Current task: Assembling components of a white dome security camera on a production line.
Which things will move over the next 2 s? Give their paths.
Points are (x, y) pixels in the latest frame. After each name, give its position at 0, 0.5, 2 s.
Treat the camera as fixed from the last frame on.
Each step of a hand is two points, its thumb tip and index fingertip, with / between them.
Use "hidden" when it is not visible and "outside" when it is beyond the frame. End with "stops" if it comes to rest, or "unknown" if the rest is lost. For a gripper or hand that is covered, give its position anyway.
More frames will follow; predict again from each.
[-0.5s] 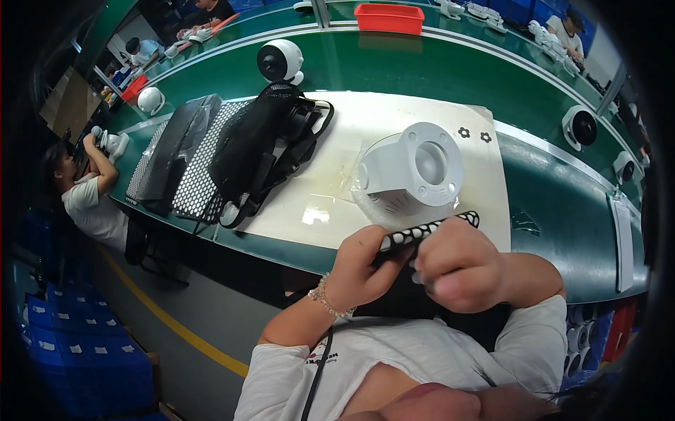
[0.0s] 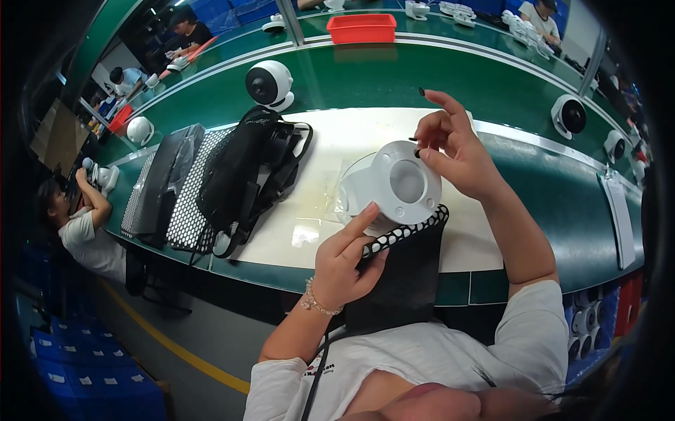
black perforated adhesive pad sheet: (401, 272) (400, 274) (394, 292)
right hand: (427, 154)/(423, 95) (401, 156)/(390, 113) (405, 251)/(405, 246)

